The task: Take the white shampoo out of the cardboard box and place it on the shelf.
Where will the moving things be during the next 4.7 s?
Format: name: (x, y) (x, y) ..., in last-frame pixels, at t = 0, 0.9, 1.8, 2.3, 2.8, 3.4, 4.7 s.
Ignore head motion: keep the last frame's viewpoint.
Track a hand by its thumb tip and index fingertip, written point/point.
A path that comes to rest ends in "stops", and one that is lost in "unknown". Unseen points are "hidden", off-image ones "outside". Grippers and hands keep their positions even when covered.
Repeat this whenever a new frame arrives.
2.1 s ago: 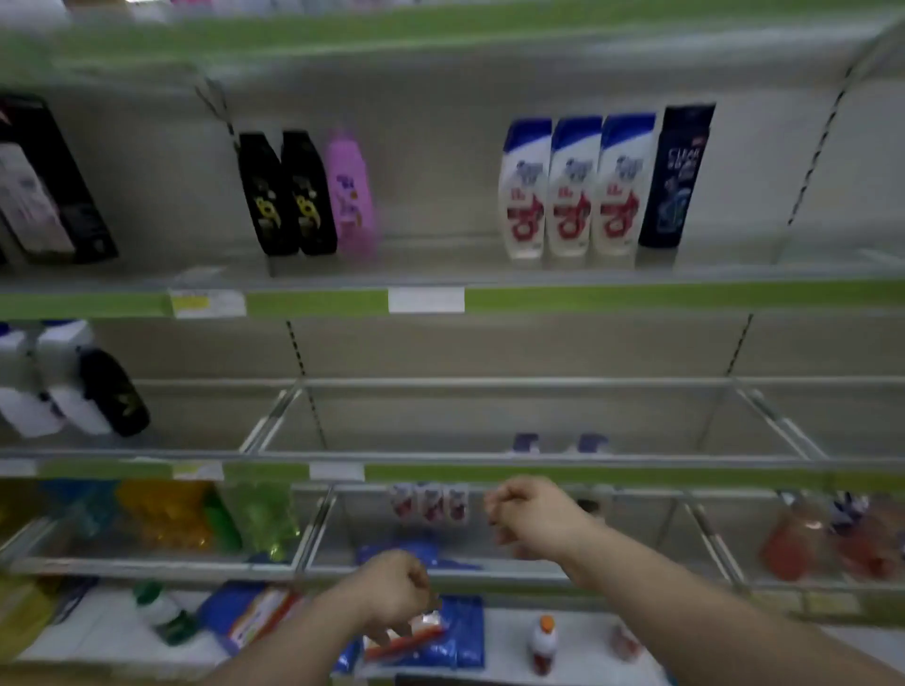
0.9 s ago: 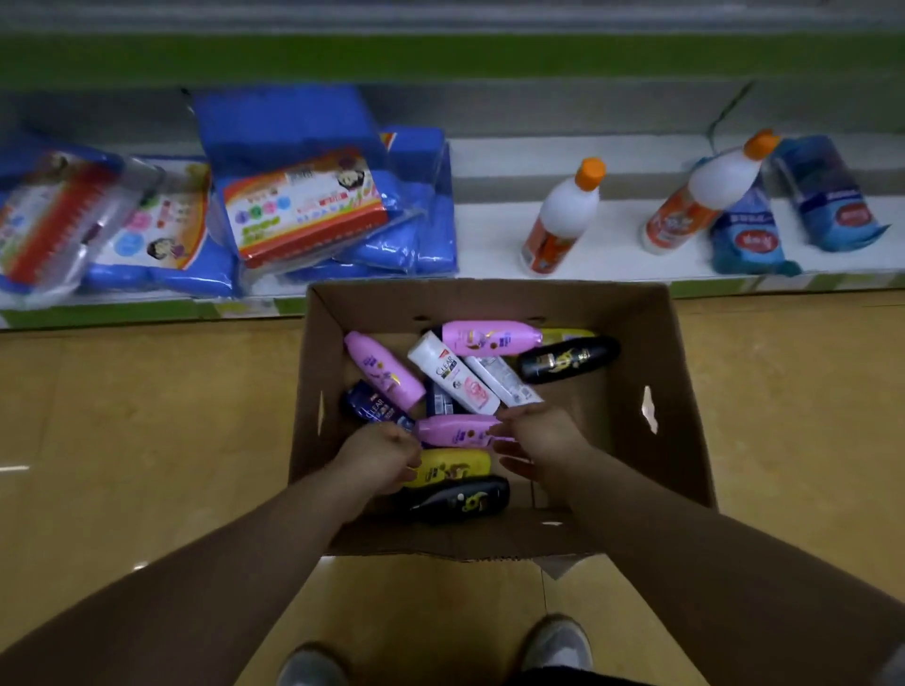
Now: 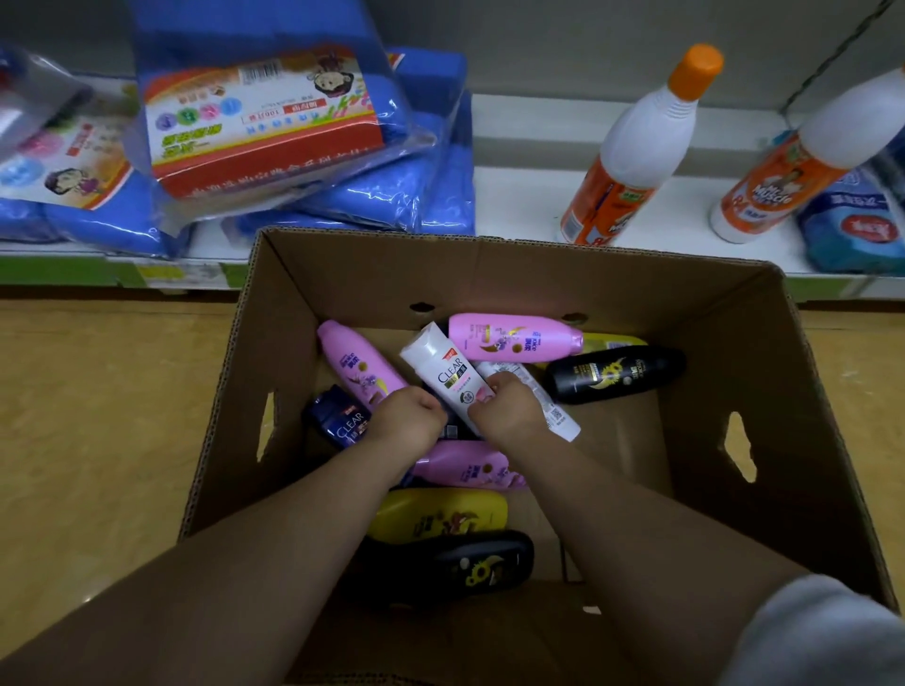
white Clear shampoo bottle: (451, 378) (425, 376) hidden hidden hidden hidden hidden
left hand: (436, 412)/(447, 416) (448, 399)/(434, 396) unknown
right hand: (475, 402)/(483, 387) (442, 407)/(454, 388) unknown

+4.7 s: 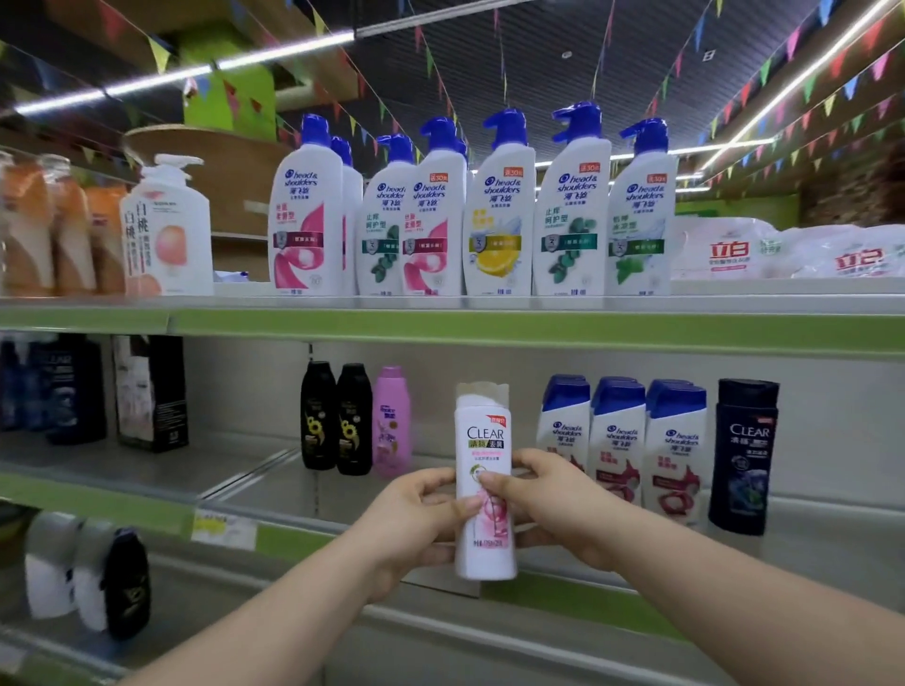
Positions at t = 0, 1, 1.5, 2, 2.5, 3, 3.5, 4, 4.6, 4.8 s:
white Clear shampoo bottle: (485, 481) (496, 437) (512, 434) (676, 464) outside (877, 457) (882, 456) outside (898, 486) (898, 486)
left hand: (486, 501)/(487, 480) (495, 465)/(495, 442) (509, 465)/(505, 433) (668, 497)/(656, 456) outside (889, 489)/(858, 457) (874, 499)/(851, 464) (902, 530)/(827, 479) (745, 660)/(740, 682) outside
right hand: (477, 478)/(477, 471) (538, 514)/(548, 499) (557, 490)/(563, 480) (662, 485)/(667, 463) outside (863, 493)/(844, 467) (881, 501)/(854, 470) (901, 470)/outside (773, 685)/outside outside

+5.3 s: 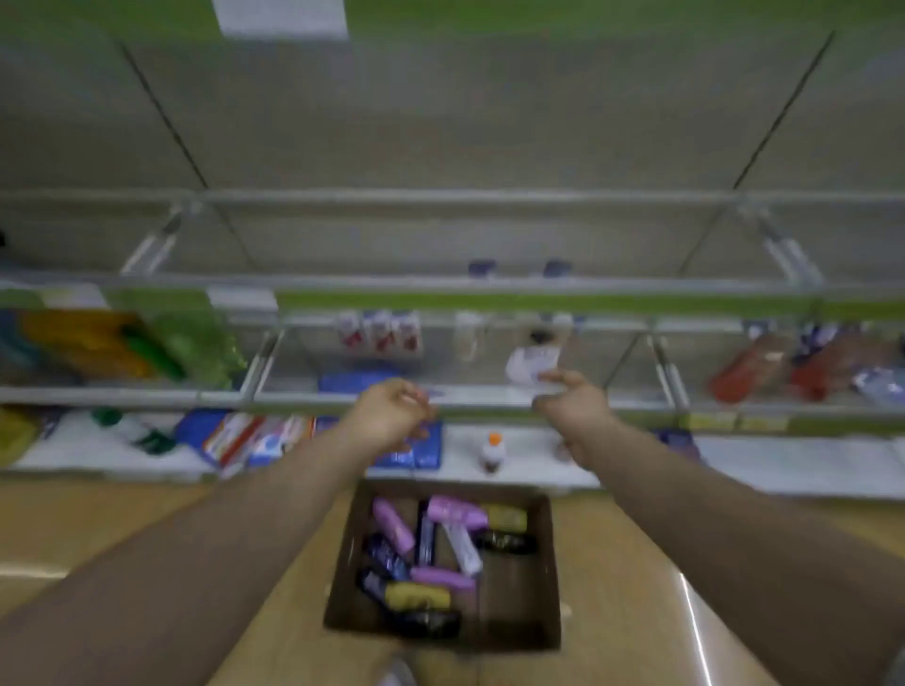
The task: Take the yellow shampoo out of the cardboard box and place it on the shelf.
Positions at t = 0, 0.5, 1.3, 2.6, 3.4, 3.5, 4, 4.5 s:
yellow Rejoice shampoo bottle: (417, 597) (417, 597) (417, 602) (430, 547) (438, 545) (437, 550) (412, 502) (246, 261)
left hand: (430, 412)/(432, 412) (403, 528)/(405, 528) (411, 601)/(402, 575) (431, 538)/(428, 526) (435, 558)/(437, 546) (433, 562)/(436, 551) (412, 515)/(411, 494) (295, 283)/(292, 257)
right hand: (533, 399)/(532, 377) (454, 512)/(459, 499) (439, 564)/(431, 558) (431, 549)/(433, 542) (438, 540)/(440, 539) (437, 544)/(438, 543) (418, 490)/(421, 487) (293, 234)/(300, 238)

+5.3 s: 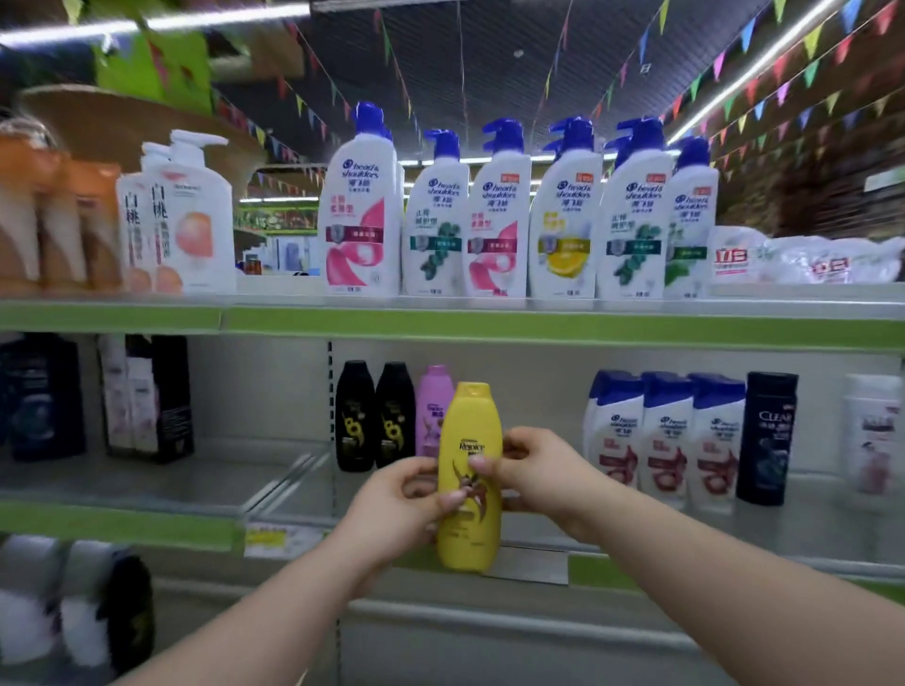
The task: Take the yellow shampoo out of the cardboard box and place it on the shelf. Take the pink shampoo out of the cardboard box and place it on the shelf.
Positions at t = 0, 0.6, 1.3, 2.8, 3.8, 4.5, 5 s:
yellow Rejoice shampoo bottle: (470, 477) (503, 437) (525, 423) (532, 427) stops
left hand: (462, 496)/(458, 472) (505, 459)/(500, 435) (520, 445)/(516, 427) (573, 604)/(533, 556) outside outside outside
right hand: (467, 459)/(468, 453) (510, 430)/(513, 412) (518, 430)/(533, 408) (567, 617)/(587, 577) outside outside outside

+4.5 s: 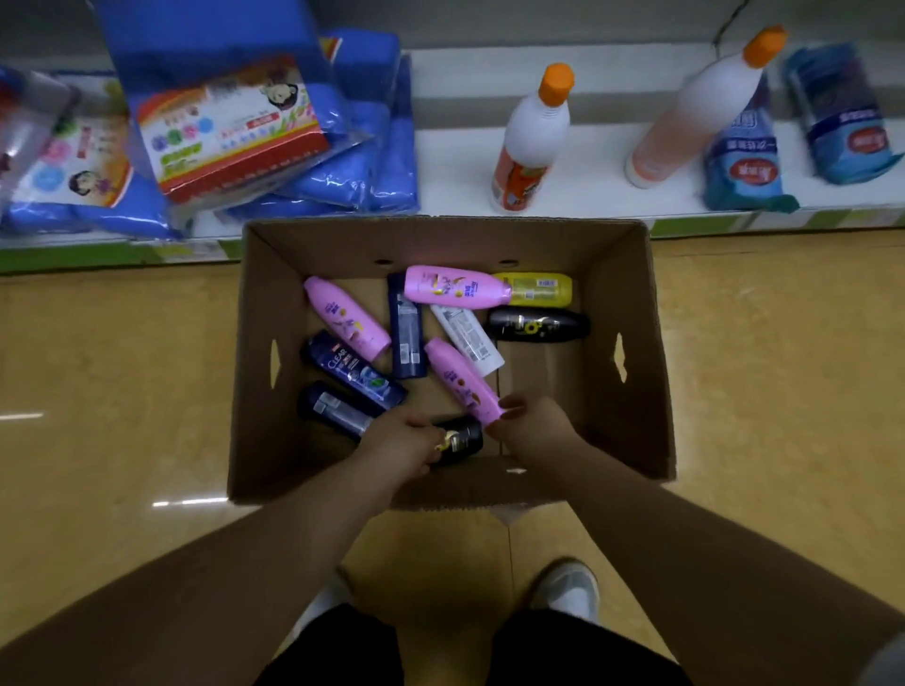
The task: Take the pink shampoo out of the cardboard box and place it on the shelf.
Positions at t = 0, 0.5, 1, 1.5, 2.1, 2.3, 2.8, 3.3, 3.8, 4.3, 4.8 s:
pink Rejoice shampoo bottle: (464, 380) (469, 386) (468, 387) (480, 391) (472, 374) (492, 392) hidden hidden hidden hidden hidden
left hand: (440, 431)/(436, 423) (477, 369)/(469, 379) (481, 368)/(476, 389) (480, 390)/(480, 392) (450, 363)/(458, 355) (469, 381)/(475, 365) (432, 254)/(493, 258) unknown
right hand: (486, 427)/(493, 406) (474, 356)/(488, 355) (471, 367)/(475, 364) (467, 357)/(467, 364) (461, 362)/(459, 363) (486, 380)/(484, 374) (423, 373)/(447, 301) unknown

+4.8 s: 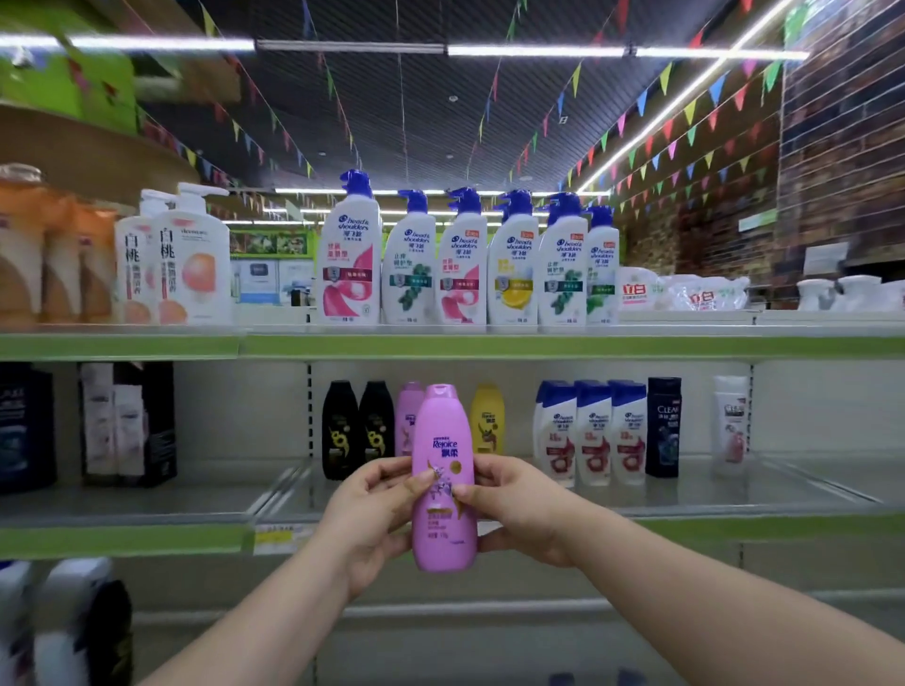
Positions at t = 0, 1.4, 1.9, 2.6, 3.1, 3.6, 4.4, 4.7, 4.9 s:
pink Rejoice shampoo bottle: (443, 478) (445, 426) (445, 439) (449, 433) stops
left hand: (437, 483)/(425, 465) (442, 425)/(434, 415) (441, 434)/(431, 428) (418, 401)/(416, 372) (423, 400)/(423, 373) (422, 403)/(423, 371) (430, 457)/(420, 406) (441, 474)/(422, 429) (459, 497)/(442, 451)
right hand: (449, 486)/(431, 473) (442, 443)/(442, 422) (442, 438)/(451, 376) (450, 433)/(447, 378) (444, 423)/(451, 378) (440, 424)/(452, 378) (467, 457)/(485, 416) (498, 487)/(518, 442) (512, 507)/(528, 456)

